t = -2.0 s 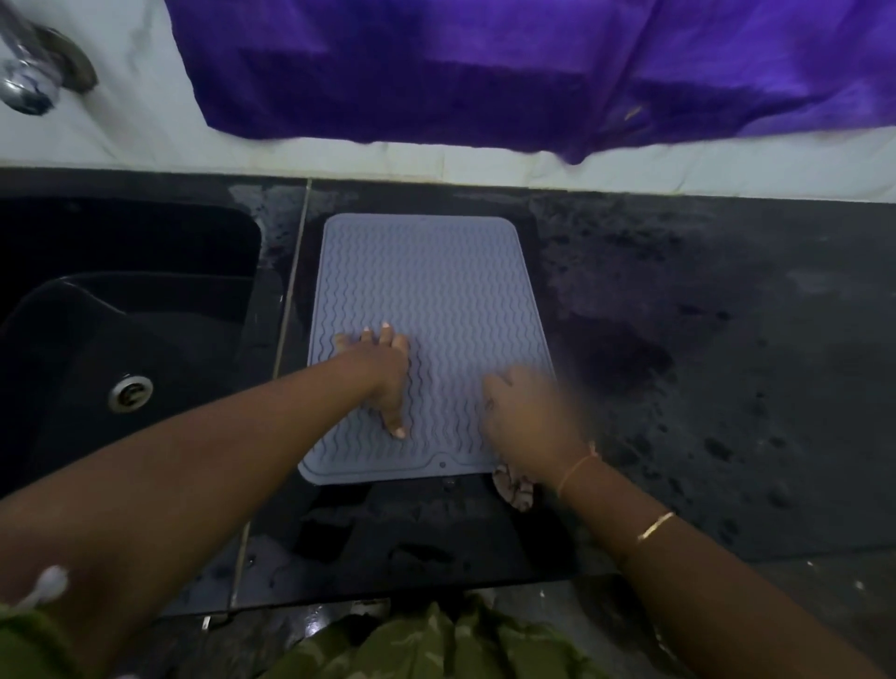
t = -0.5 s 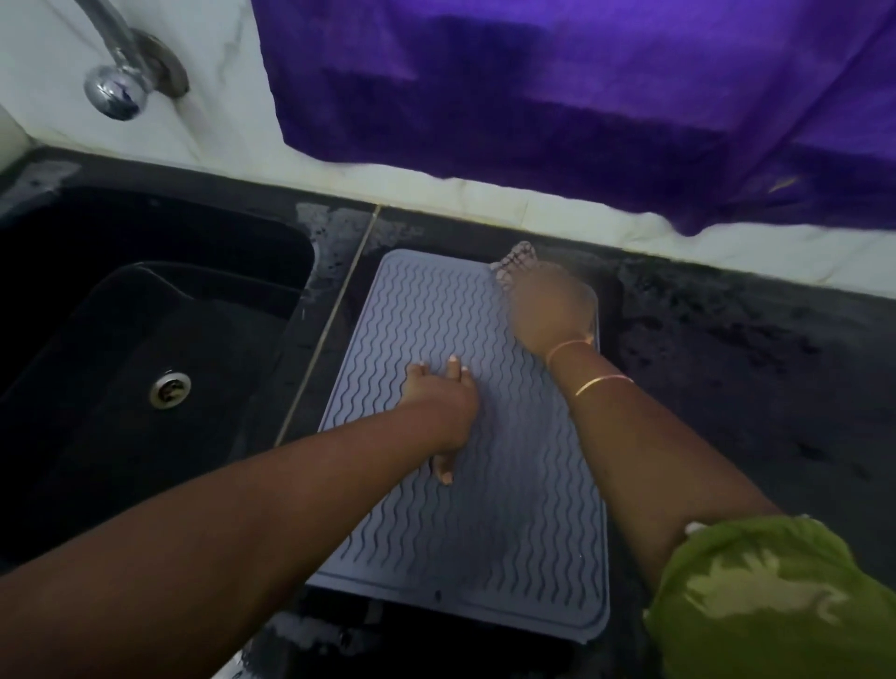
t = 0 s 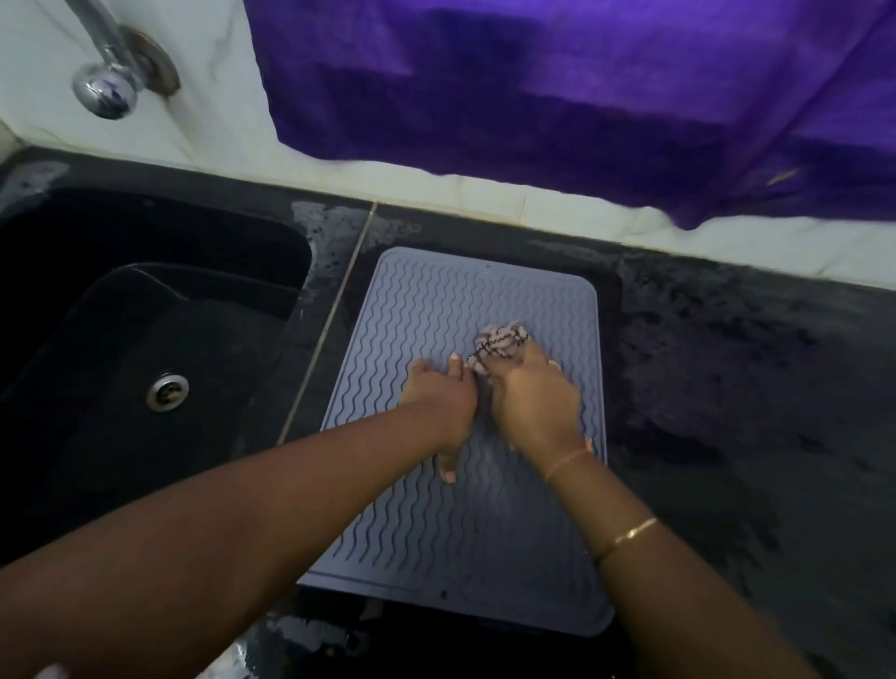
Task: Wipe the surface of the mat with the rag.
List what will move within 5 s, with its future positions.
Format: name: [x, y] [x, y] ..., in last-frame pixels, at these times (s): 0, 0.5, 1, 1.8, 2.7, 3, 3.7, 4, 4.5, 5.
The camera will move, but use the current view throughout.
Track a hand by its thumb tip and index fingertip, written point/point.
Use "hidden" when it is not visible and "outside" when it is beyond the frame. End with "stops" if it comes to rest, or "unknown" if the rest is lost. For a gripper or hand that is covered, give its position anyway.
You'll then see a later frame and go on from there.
checkered rag: [501, 344] [492, 335] [496, 292] [498, 355] [527, 618] [517, 515] [589, 391] [556, 283] [535, 272] [545, 289]
left hand: [448, 476]/[469, 358] [450, 474]/[468, 359] [453, 470]/[470, 351] [454, 464]/[470, 355] [456, 470]/[467, 354] [457, 466]/[467, 350] [455, 467]/[477, 349] [476, 471]/[479, 350] [477, 466]/[485, 349] [475, 469]/[484, 357]
right hand: [494, 376]/[482, 355] [495, 349]/[496, 320] [522, 302]/[514, 283] [502, 381]/[497, 362] [515, 600]/[503, 622] [511, 486]/[504, 492] [584, 372]/[571, 369] [574, 269]/[537, 273] [511, 306]/[504, 261] [533, 309]/[537, 276]

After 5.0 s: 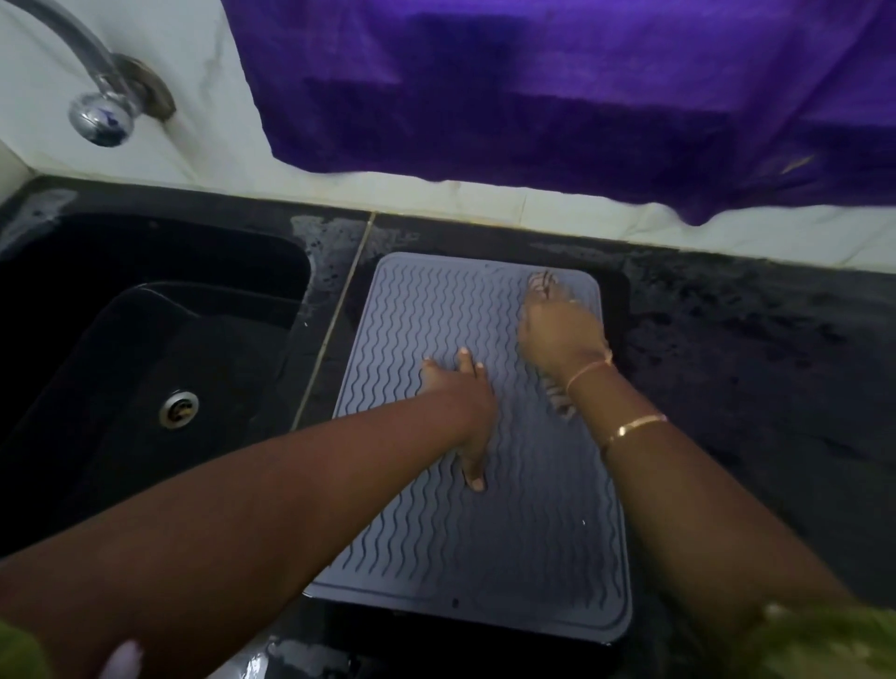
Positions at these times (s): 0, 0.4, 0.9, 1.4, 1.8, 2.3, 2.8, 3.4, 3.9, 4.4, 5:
checkered rag: [546, 294] [532, 356] [542, 380] [534, 367] [550, 520] [571, 623] [519, 491] [518, 492] [513, 494] [512, 497] [534, 469]
left hand: [478, 484]/[486, 367] [477, 483]/[486, 367] [476, 479]/[493, 372] [481, 475]/[484, 353] [485, 476]/[490, 357] [486, 477]/[479, 366] [461, 513]/[479, 396] [460, 521]/[481, 392] [463, 520]/[482, 389] [462, 520]/[480, 388] [463, 512]/[482, 384]
right hand: [534, 315]/[538, 281] [536, 301]/[532, 264] [511, 414]/[523, 394] [519, 308]/[521, 278] [497, 436]/[508, 385] [505, 547]/[504, 514] [536, 410]/[522, 390] [515, 527]/[511, 495] [501, 533]/[511, 505] [516, 522]/[523, 491] [547, 429]/[546, 410]

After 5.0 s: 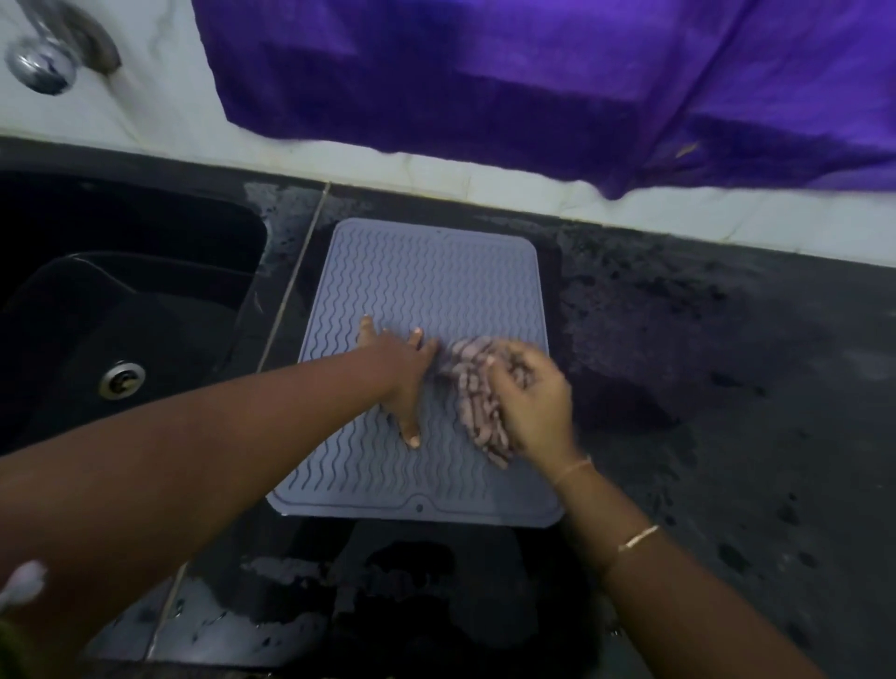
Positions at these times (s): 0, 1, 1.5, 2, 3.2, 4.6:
checkered rag: [482, 395] [515, 259] [490, 283] [494, 306] [498, 421] [522, 236]
left hand: [420, 440]/[435, 334] [432, 394]/[452, 309] [432, 390]/[457, 314] [432, 390]/[458, 312] [433, 393]/[442, 338] [452, 405]/[481, 311]
right hand: [492, 359]/[491, 345] [512, 261]/[528, 220] [489, 325]/[488, 293] [483, 356]/[485, 318] [496, 393]/[491, 370] [525, 222]/[511, 228]

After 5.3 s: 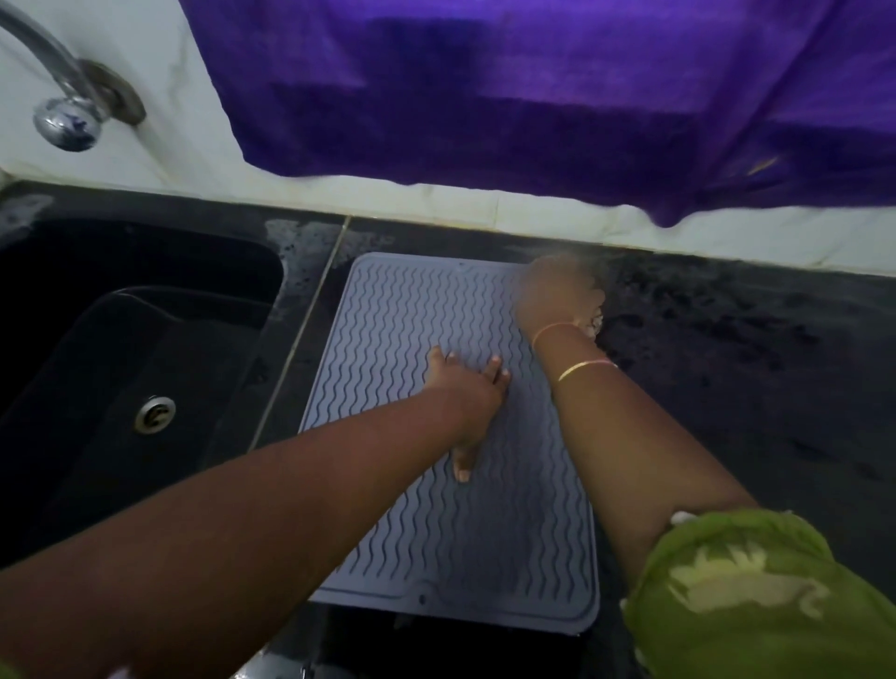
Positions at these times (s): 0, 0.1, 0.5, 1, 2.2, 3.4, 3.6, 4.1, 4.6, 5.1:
checkered rag: [592, 321] [602, 342] [544, 288] [540, 338] [557, 378] [540, 463] [533, 479] [554, 481] [550, 378] [544, 371]
left hand: [461, 474]/[502, 361] [461, 474]/[503, 359] [461, 473]/[503, 360] [464, 471]/[506, 362] [466, 471]/[504, 355] [476, 531]/[483, 398] [471, 533]/[482, 398] [475, 533]/[483, 394] stops
right hand: [531, 298]/[554, 264] [540, 314]/[569, 281] [546, 302]/[560, 281] [529, 334]/[547, 317] [529, 403]/[538, 370] [515, 518]/[523, 441] [541, 502]/[541, 445] [520, 550]/[533, 490] [542, 414]/[549, 378] [545, 377]/[552, 366]

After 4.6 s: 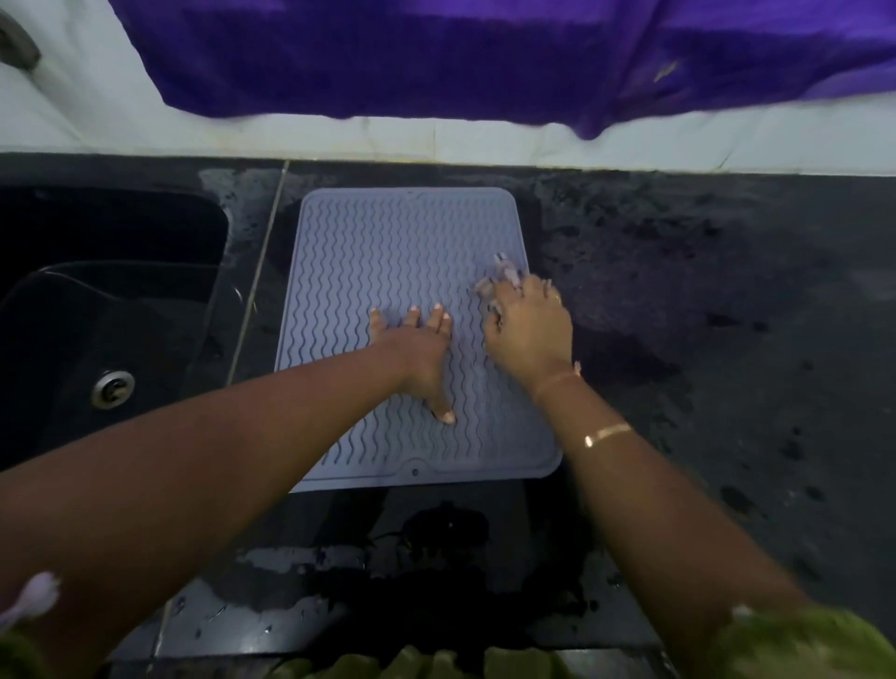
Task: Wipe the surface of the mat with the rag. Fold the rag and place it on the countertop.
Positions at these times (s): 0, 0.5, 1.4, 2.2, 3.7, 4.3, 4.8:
checkered rag: [501, 284] [495, 279] [541, 435] [505, 339] [442, 326] [476, 357] [472, 328]
left hand: [452, 422]/[444, 310] [449, 421]/[445, 305] [449, 424]/[443, 319] [444, 301]/[461, 323] [354, 185]/[377, 156] [388, 314]/[396, 296] [393, 312]/[481, 292]
right hand: [498, 316]/[501, 286] [497, 283]/[502, 275] [528, 417]/[508, 389] [526, 277]/[539, 226] [499, 318]/[512, 237] [547, 316]/[544, 299] [544, 243]/[563, 239]

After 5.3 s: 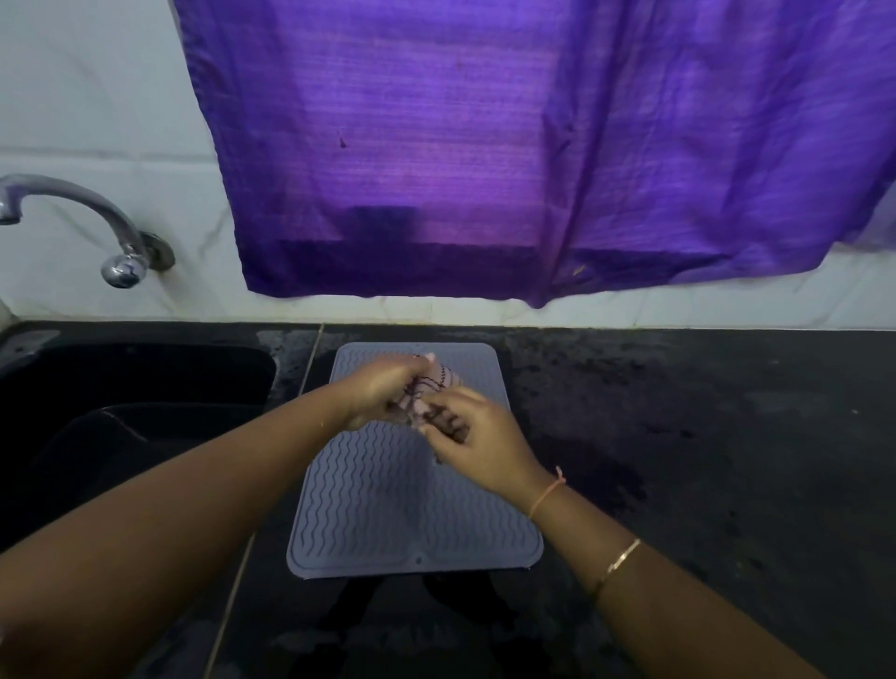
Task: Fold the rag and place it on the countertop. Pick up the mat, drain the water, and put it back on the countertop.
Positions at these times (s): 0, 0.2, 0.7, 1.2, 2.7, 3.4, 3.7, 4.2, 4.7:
checkered rag: [431, 391] [443, 407] [538, 449] [580, 469] [588, 462] stops
grey silicone drying mat: [416, 451] [416, 451] [416, 451] [416, 451] [411, 415] [401, 251] [396, 260] [414, 230] [405, 280]
left hand: [432, 359]/[442, 383] [432, 392]/[432, 373] [506, 440]/[506, 416] [526, 453]/[538, 434] [389, 465]/[377, 460] [324, 113]/[335, 114] [306, 96]/[319, 95] [316, 104]/[332, 107] [310, 128]/[330, 130]
right hand: [424, 424]/[418, 402] [503, 388]/[486, 377] [535, 436]/[530, 429] [581, 468]/[571, 432] [432, 502]/[438, 479] [488, 133]/[477, 143] [484, 106]/[466, 102] [475, 114]/[463, 109] [480, 136]/[467, 130]

